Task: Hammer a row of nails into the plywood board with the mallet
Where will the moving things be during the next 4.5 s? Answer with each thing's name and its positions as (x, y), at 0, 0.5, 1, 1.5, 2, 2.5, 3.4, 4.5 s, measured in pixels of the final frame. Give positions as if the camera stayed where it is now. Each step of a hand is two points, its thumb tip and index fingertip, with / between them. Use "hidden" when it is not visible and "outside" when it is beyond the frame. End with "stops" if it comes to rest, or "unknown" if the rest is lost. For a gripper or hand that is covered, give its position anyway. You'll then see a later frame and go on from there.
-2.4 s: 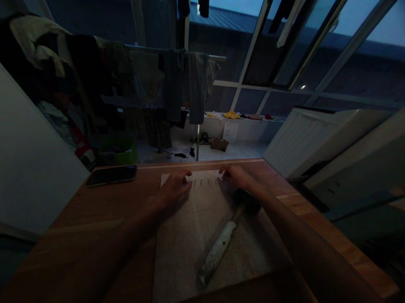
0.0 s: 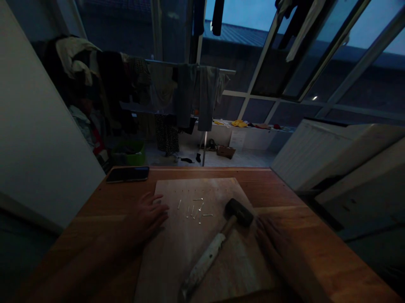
mallet with white handle: (220, 238) (158, 248) (215, 239) (225, 237) (255, 239) (253, 205) (252, 211) (256, 213)
plywood board: (201, 232) (150, 241) (197, 233) (210, 226) stops
left hand: (163, 216)/(169, 213) (109, 209)/(112, 205) (160, 212)/(164, 207) (184, 203)/(190, 205) (194, 197)/(197, 200) (228, 210)/(231, 211) (232, 187)/(236, 187) (231, 187)/(234, 187)
right hand: (260, 232)/(253, 221) (205, 257)/(199, 230) (262, 249)/(252, 228) (230, 238)/(222, 227) (245, 233)/(249, 228) (241, 196)/(247, 184) (244, 190)/(245, 194) (247, 190)/(247, 193)

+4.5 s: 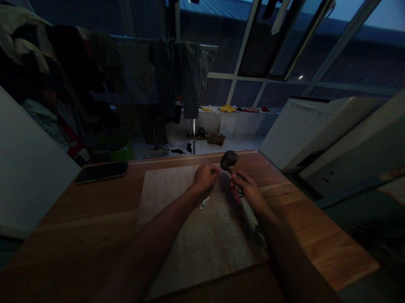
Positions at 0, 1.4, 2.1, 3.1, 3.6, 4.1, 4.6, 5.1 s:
mallet with white handle: (242, 196) (242, 198) (243, 194) (240, 196) (235, 197) (234, 199) (234, 199) (236, 193)
small steel nail: hidden hidden (209, 185) (212, 173) stops
left hand: (217, 173)/(220, 173) (218, 174)/(220, 173) (204, 191)/(207, 189) (208, 176)/(210, 179) (211, 175)/(212, 177) (210, 175)/(212, 176) (210, 176)/(212, 177) (208, 189)/(215, 180)
right hand: (230, 174)/(232, 178) (228, 177)/(227, 177) (232, 173)/(234, 178) (229, 175)/(231, 178) (224, 178)/(223, 179) (222, 180)/(221, 184) (222, 179)/(223, 187) (229, 176)/(229, 180)

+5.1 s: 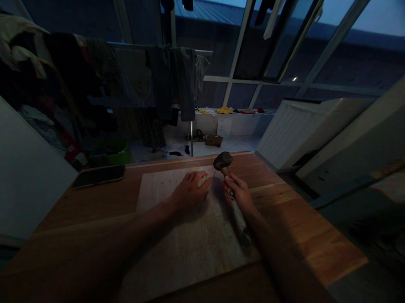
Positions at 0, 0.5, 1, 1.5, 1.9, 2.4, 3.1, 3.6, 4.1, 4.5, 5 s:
mallet with white handle: (232, 194) (231, 197) (221, 193) (218, 199) (217, 202) (226, 194) (215, 189) (210, 196) (209, 203) (213, 197) (215, 197)
left hand: (204, 190)/(211, 182) (198, 200)/(204, 203) (198, 175)/(200, 175) (198, 178)/(201, 170) (197, 178)/(201, 172) (204, 199)/(207, 204) (191, 176)/(190, 177) (191, 178)/(192, 179) (192, 180)/(194, 178) (191, 180)/(191, 178) (194, 210)/(198, 211)
right hand: (224, 177)/(224, 181) (222, 178)/(222, 182) (211, 174)/(212, 179) (205, 181)/(206, 184) (205, 184)/(203, 185) (219, 175)/(220, 180) (207, 169)/(208, 176) (202, 178)/(203, 183) (196, 185)/(195, 186) (204, 179)/(205, 184) (206, 178)/(209, 183)

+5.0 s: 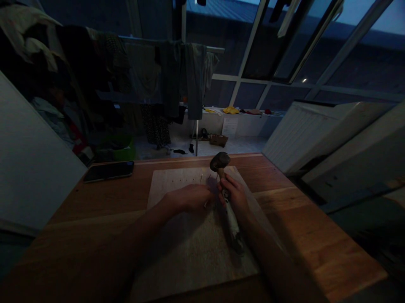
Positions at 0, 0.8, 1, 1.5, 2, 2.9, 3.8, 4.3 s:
mallet with white handle: (227, 198) (221, 200) (219, 199) (217, 202) (217, 204) (233, 194) (231, 195) (224, 195)
small steel nail: (206, 204) (195, 176) (194, 175) (194, 177) stops
left hand: (203, 210)/(208, 211) (195, 175)/(195, 175) (193, 176)/(195, 175) (194, 179)/(198, 169) (193, 180)/(196, 173) (212, 207)/(211, 210) (190, 179)/(192, 183) (186, 177)/(188, 177)
right hand: (219, 178)/(220, 183) (212, 180)/(213, 185) (210, 181)/(211, 186) (208, 183)/(206, 183) (206, 186)/(204, 189) (227, 174)/(227, 181) (225, 175)/(221, 174) (218, 176)/(216, 177)

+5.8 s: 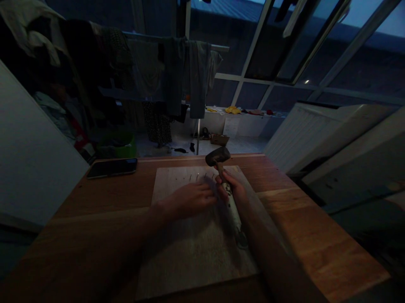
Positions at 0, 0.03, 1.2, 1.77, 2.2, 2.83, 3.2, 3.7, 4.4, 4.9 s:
mallet with white handle: (228, 192) (228, 192) (221, 194) (206, 205) (217, 197) (226, 194) (224, 194) (217, 195) (200, 203) (226, 219)
left hand: (207, 202)/(213, 205) (209, 205)/(214, 209) (184, 177)/(185, 177) (182, 178)/(185, 178) (184, 177)/(184, 171) (215, 215)/(217, 218) (176, 176)/(179, 174) (177, 178)/(178, 176) (176, 179)/(180, 174) (179, 180)/(178, 168)
right hand: (222, 173)/(217, 172) (222, 173)/(217, 172) (213, 175)/(208, 173) (194, 185)/(189, 183) (209, 178)/(204, 178) (219, 173)/(217, 177) (218, 173)/(215, 175) (209, 177)/(208, 182) (185, 186)/(182, 185) (226, 201)/(222, 206)

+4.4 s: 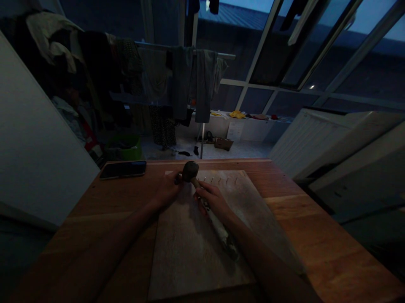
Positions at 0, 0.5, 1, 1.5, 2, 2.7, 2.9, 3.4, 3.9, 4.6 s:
mallet with white handle: (208, 207) (234, 224) (221, 220) (282, 212) (273, 214) (231, 222) stops
plywood board: (213, 221) (213, 221) (213, 221) (264, 214) (256, 215) (217, 219) stops
small steel nail: (204, 180) (204, 180) (204, 180) (204, 180) (204, 180) (204, 180) (204, 180) (204, 180) (204, 180) (213, 176)
left hand: (184, 182)/(187, 177) (187, 183)/(185, 172) (153, 233)/(168, 188) (231, 230)/(232, 205) (230, 223)/(230, 210) (196, 174)/(191, 171) (196, 175)/(191, 172) (199, 183)/(202, 178) (206, 180)/(208, 183) (211, 178)/(213, 178)
right hand: (194, 190)/(190, 188) (234, 206)/(230, 210) (268, 243)/(258, 227) (322, 226)/(328, 222) (326, 232)/(323, 227) (249, 164)/(241, 170) (250, 159)/(241, 167) (233, 176)/(225, 175) (226, 177)/(223, 181) (219, 178)/(216, 182)

